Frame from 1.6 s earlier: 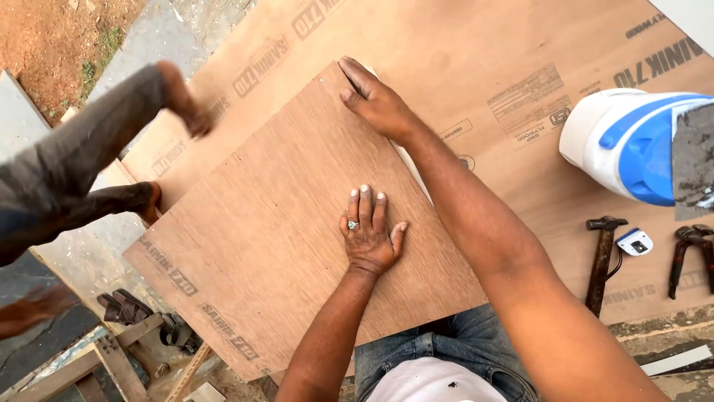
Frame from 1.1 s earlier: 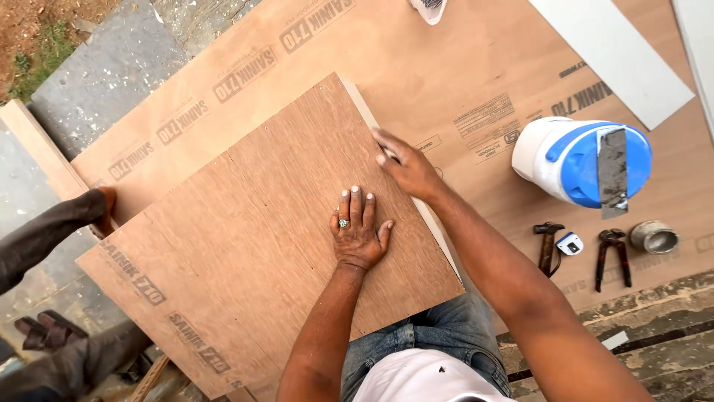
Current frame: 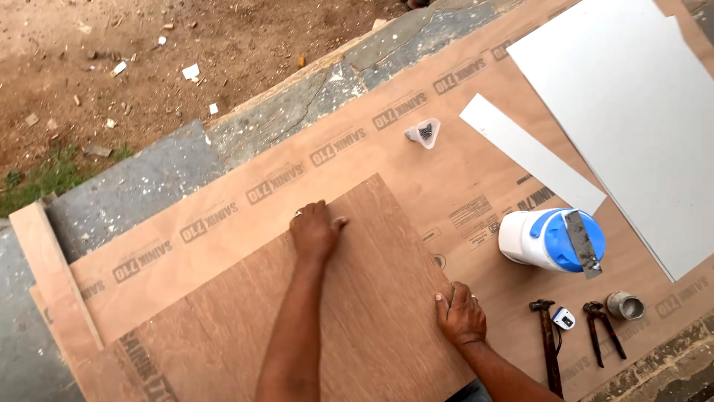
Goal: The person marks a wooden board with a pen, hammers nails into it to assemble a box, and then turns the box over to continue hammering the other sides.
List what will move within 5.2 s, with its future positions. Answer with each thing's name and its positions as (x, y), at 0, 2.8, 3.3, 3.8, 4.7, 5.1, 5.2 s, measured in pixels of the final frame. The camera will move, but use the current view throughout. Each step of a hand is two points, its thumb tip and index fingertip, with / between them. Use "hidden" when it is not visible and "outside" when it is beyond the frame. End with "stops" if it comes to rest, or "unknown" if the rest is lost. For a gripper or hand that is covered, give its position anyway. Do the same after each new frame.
plywood box: (296, 329) (343, 392) outside stops
right hand: (439, 295)/(456, 283) (434, 302)/(447, 282) (625, 400)/outside outside outside outside outside

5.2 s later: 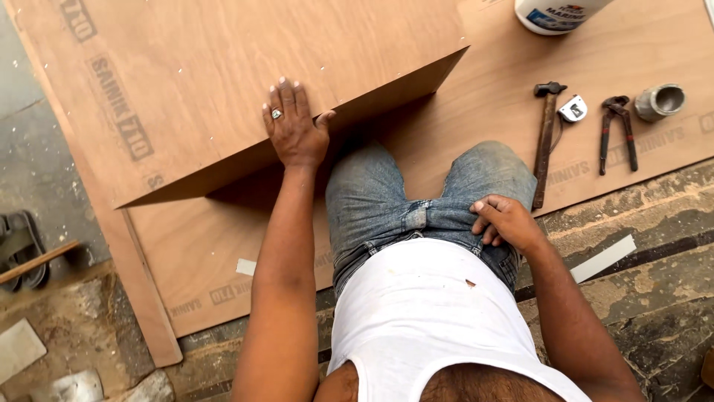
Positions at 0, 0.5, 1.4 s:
left hand: (332, 113)/(294, 83) (339, 113)/(295, 80) (380, 115)/(351, 75)

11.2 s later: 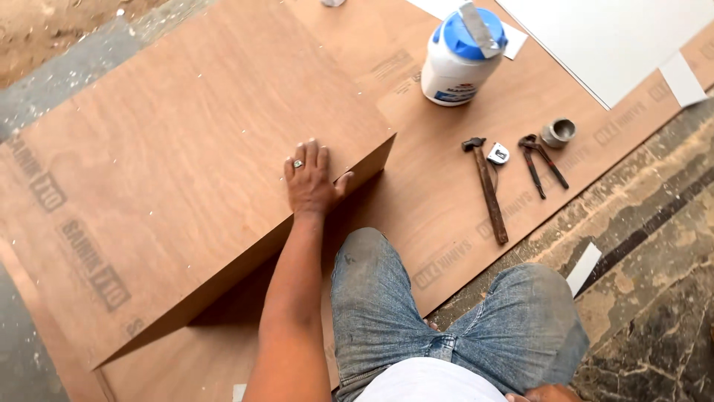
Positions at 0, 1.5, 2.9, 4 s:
left hand: (349, 174)/(321, 147) (352, 177)/(325, 149) (348, 175)/(322, 151) (168, 365)/(153, 378)
right hand: (511, 389)/outside (485, 272)/(516, 282) (484, 267)/(512, 278) (497, 259)/(524, 265)

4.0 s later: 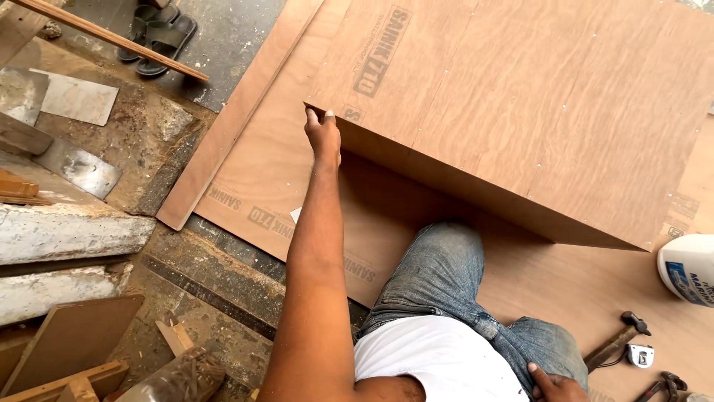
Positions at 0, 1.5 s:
left hand: (330, 111)/(309, 104) (457, 215)/(458, 204)

